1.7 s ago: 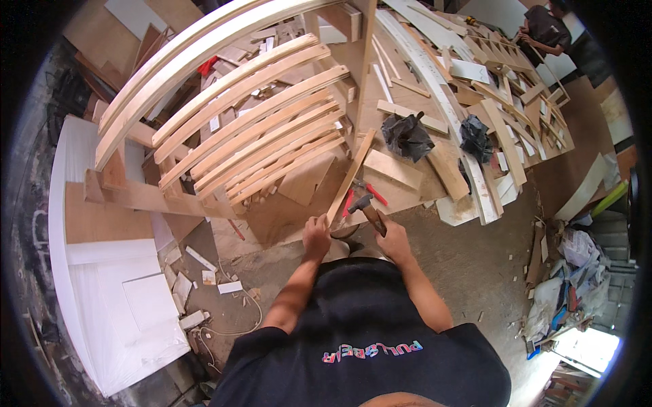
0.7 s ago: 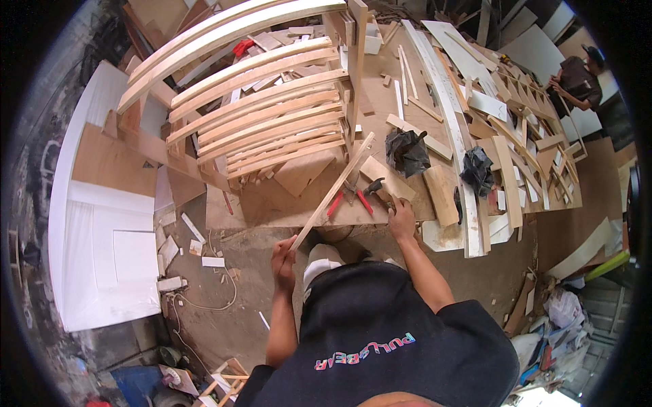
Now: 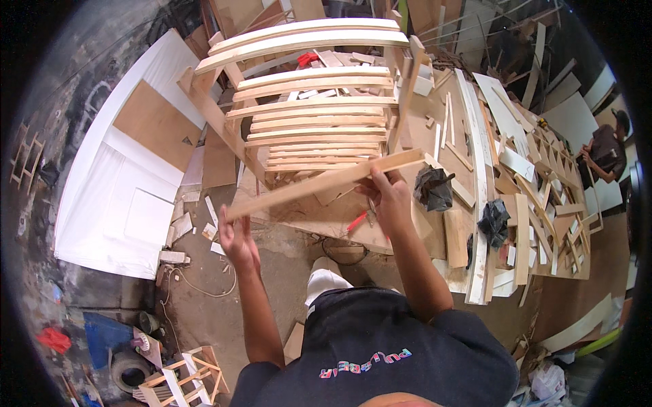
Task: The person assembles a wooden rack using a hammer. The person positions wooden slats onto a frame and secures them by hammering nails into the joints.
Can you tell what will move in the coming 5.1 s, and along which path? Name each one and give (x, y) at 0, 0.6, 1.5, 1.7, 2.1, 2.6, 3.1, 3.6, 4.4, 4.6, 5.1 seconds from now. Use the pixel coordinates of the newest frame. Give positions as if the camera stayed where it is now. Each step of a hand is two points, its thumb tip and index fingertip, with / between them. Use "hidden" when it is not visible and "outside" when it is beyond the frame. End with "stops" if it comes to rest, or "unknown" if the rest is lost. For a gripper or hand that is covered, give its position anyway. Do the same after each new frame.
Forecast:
hammer with wooden handle: (392, 218) (375, 203) stops
long pale wooden slat: (326, 182) (314, 101) (322, 100) (321, 103) stops
left hand: (238, 218)/(227, 206) (254, 98)/(262, 99) (208, 136)/(222, 139) (207, 123)/(215, 120) (235, 110)/(239, 106) stops
right hand: (378, 167)/(372, 162) (360, 122)/(357, 128) (329, 97)/(318, 86) (326, 99)/(316, 89) (328, 102)/(317, 91) stops

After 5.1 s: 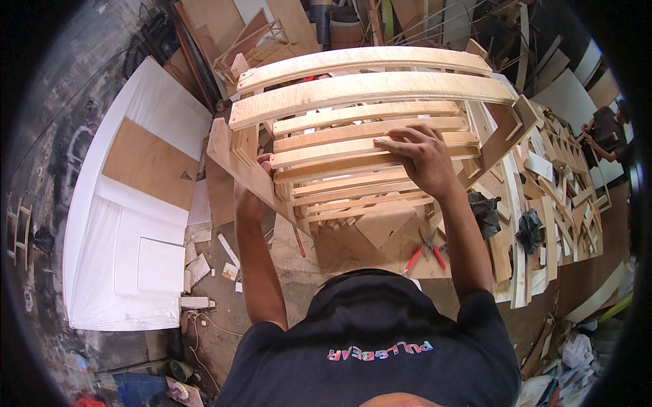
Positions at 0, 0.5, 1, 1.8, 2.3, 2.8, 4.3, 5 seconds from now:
hammer with wooden handle: (446, 252) (446, 252) (446, 252) (483, 271) (467, 252) (491, 236) (508, 136) (513, 148)
left hand: (266, 162)/(269, 156) (251, 182)/(253, 171) (365, 249)/(367, 244) (414, 136)/(412, 125) (418, 138)/(417, 132) (422, 144)/(424, 136) (423, 140)/(432, 134) (423, 143)/(429, 141)
right hand: (396, 154)/(380, 139) (402, 156)/(398, 133) (438, 247)/(447, 232) (458, 282)/(462, 274) (440, 271)/(447, 262) (454, 273)/(464, 260) (488, 187)/(492, 151) (489, 188)/(494, 158)

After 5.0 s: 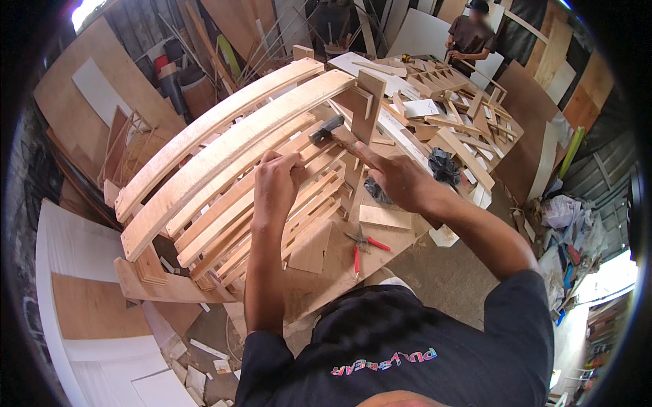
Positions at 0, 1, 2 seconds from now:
hammer with wooden handle: (350, 144) (354, 148) (271, 240)
left hand: (295, 168)/(299, 163) (296, 165)/(299, 164) (189, 316)/(182, 302)
right hand: (375, 167)/(365, 139) (375, 173)/(361, 145) (311, 251)/(295, 221)

